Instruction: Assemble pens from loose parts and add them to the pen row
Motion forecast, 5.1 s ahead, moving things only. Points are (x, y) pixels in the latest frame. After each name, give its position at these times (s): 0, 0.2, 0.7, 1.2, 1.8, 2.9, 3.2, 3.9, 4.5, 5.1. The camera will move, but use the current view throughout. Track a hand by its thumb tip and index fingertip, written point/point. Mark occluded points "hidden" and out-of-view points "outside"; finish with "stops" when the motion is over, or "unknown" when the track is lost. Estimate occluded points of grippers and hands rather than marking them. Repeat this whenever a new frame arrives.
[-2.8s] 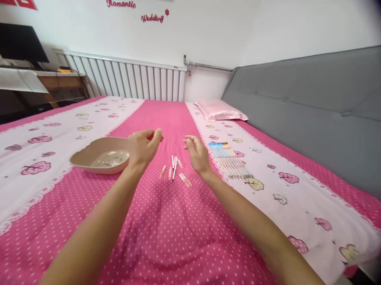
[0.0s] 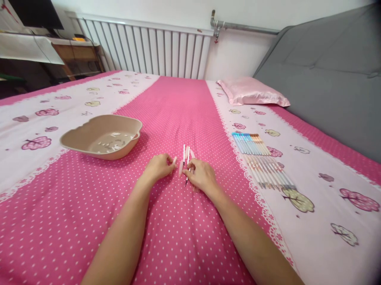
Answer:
white pen refill: (188, 162) (188, 162) (198, 157) (212, 147) (230, 136) (214, 141) (203, 148) (166, 135) (179, 140) (205, 159)
translucent pink pen grip tip: (181, 168) (181, 168) (182, 164) (184, 163) (203, 160) (202, 158) (200, 156) (167, 143) (179, 147) (201, 167)
pink pen barrel: (198, 182) (198, 182) (198, 182) (198, 182) (198, 182) (198, 182) (198, 182) (198, 182) (194, 178) (226, 139)
left hand: (176, 164)/(172, 167) (177, 162)/(172, 164) (185, 168)/(176, 171) (187, 164)/(182, 169) (202, 165)/(198, 167) (204, 164)/(201, 165) (202, 161)/(200, 163) (171, 146)/(171, 144) (181, 152)/(182, 150) (202, 171)/(203, 171)
right hand: (185, 170)/(188, 170) (189, 169)/(190, 167) (197, 157)/(198, 153) (212, 145)/(220, 137) (230, 139)/(249, 116) (215, 145)/(222, 121) (209, 146)/(205, 130) (197, 168)/(202, 172) (188, 175)/(194, 183) (227, 132)/(224, 135)

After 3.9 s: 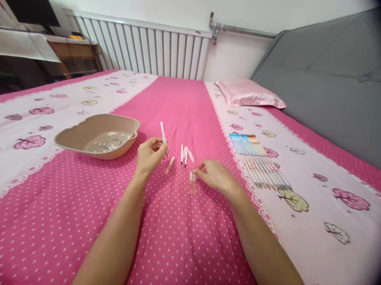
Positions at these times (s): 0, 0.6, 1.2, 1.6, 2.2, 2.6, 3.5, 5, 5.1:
white pen refill: (163, 135) (176, 140) (201, 159) (205, 163) (205, 161) (203, 158) hidden hidden hidden
translucent pink pen grip tip: (165, 143) (176, 148) (198, 167) (200, 170) (200, 170) (200, 167) (198, 164) stops
pink pen barrel: (194, 183) (191, 179) (222, 139) (222, 139) (217, 138) (213, 139) (207, 140) stops
left hand: (169, 146)/(168, 144) (179, 152)/(180, 150) (199, 171)/(200, 171) (199, 176)/(202, 176) (198, 176)/(201, 176) (199, 173)/(200, 173) (197, 171)/(201, 169) (199, 168)/(201, 166) (198, 168)/(201, 165)
right hand: (194, 169)/(199, 172) (185, 175)/(191, 183) (224, 132)/(221, 136) (223, 134)/(223, 133) (216, 136)/(216, 132) (211, 139)/(210, 133) (202, 147)/(202, 135) (199, 155)/(200, 135) (202, 153)/(200, 134)

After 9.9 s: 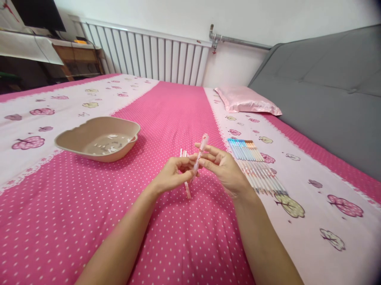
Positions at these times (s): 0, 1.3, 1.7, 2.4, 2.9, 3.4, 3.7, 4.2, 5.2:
translucent pink pen grip tip: (196, 167) (196, 164) (196, 163) (166, 186) (150, 253) (239, 205) (265, 194) (290, 185) (284, 184)
pink pen barrel: (202, 146) (203, 145) (202, 145) (158, 161) (133, 205) (228, 171) (297, 179) (283, 172) (278, 171)
left hand: (198, 172)/(201, 172) (199, 169)/(204, 175) (199, 169)/(199, 178) (169, 183)/(178, 183) (149, 255)/(165, 232) (166, 260)/(162, 219) (168, 252)/(162, 216) (168, 254)/(161, 218) (169, 255)/(162, 219)
right hand: (198, 159)/(195, 143) (197, 157)/(195, 147) (195, 158)/(195, 149) (183, 202)/(185, 187) outside/(156, 259) (245, 228)/(241, 214) (308, 193)/(307, 191) (301, 188)/(305, 189) (288, 185)/(290, 185)

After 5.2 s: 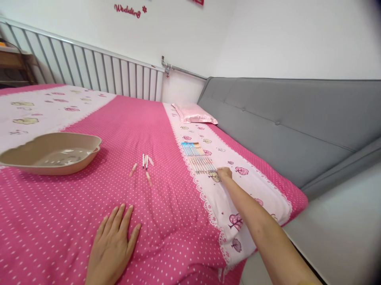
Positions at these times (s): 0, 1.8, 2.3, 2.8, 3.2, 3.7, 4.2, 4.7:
white pen refill: (147, 162) hidden hidden hidden (120, 170) (138, 161) (140, 161) (137, 164)
translucent pink pen grip tip: (151, 161) (151, 161) (151, 161) (135, 166) (111, 174) (115, 184) (128, 189) (127, 190)
left hand: (137, 227)/(130, 208) (124, 194)/(128, 194) (116, 193)/(121, 192) (119, 194)/(122, 194) (119, 182)/(120, 175) (124, 187)/(127, 189) (136, 193)/(133, 203) (137, 193)/(131, 205)

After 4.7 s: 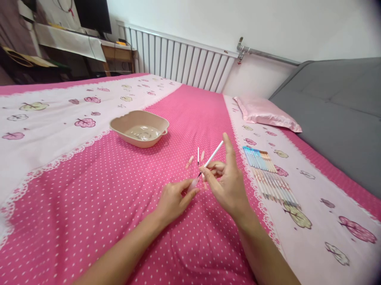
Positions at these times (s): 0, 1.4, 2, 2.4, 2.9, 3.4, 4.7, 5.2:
white pen refill: (211, 158) (189, 167) (189, 167) (191, 171) (195, 174) (197, 175) hidden hidden
translucent pink pen grip tip: (193, 184) (185, 178) (185, 177) (186, 181) (189, 182) (189, 185) stops
pink pen barrel: (205, 182) (205, 182) (203, 166) (211, 155) (219, 152) (216, 154) (205, 162) (203, 163)
left hand: (198, 188)/(189, 198) (192, 183)/(191, 176) (190, 181)/(190, 179) (191, 183)/(192, 181) (193, 185)/(193, 185) (194, 186)/(194, 188) stops
right hand: (203, 167)/(224, 135) (205, 174)/(209, 175) (202, 173)/(204, 179) (205, 161)/(203, 160) (210, 158)/(208, 157) (209, 160)/(206, 157) (199, 171)/(194, 167) (198, 172)/(194, 170)

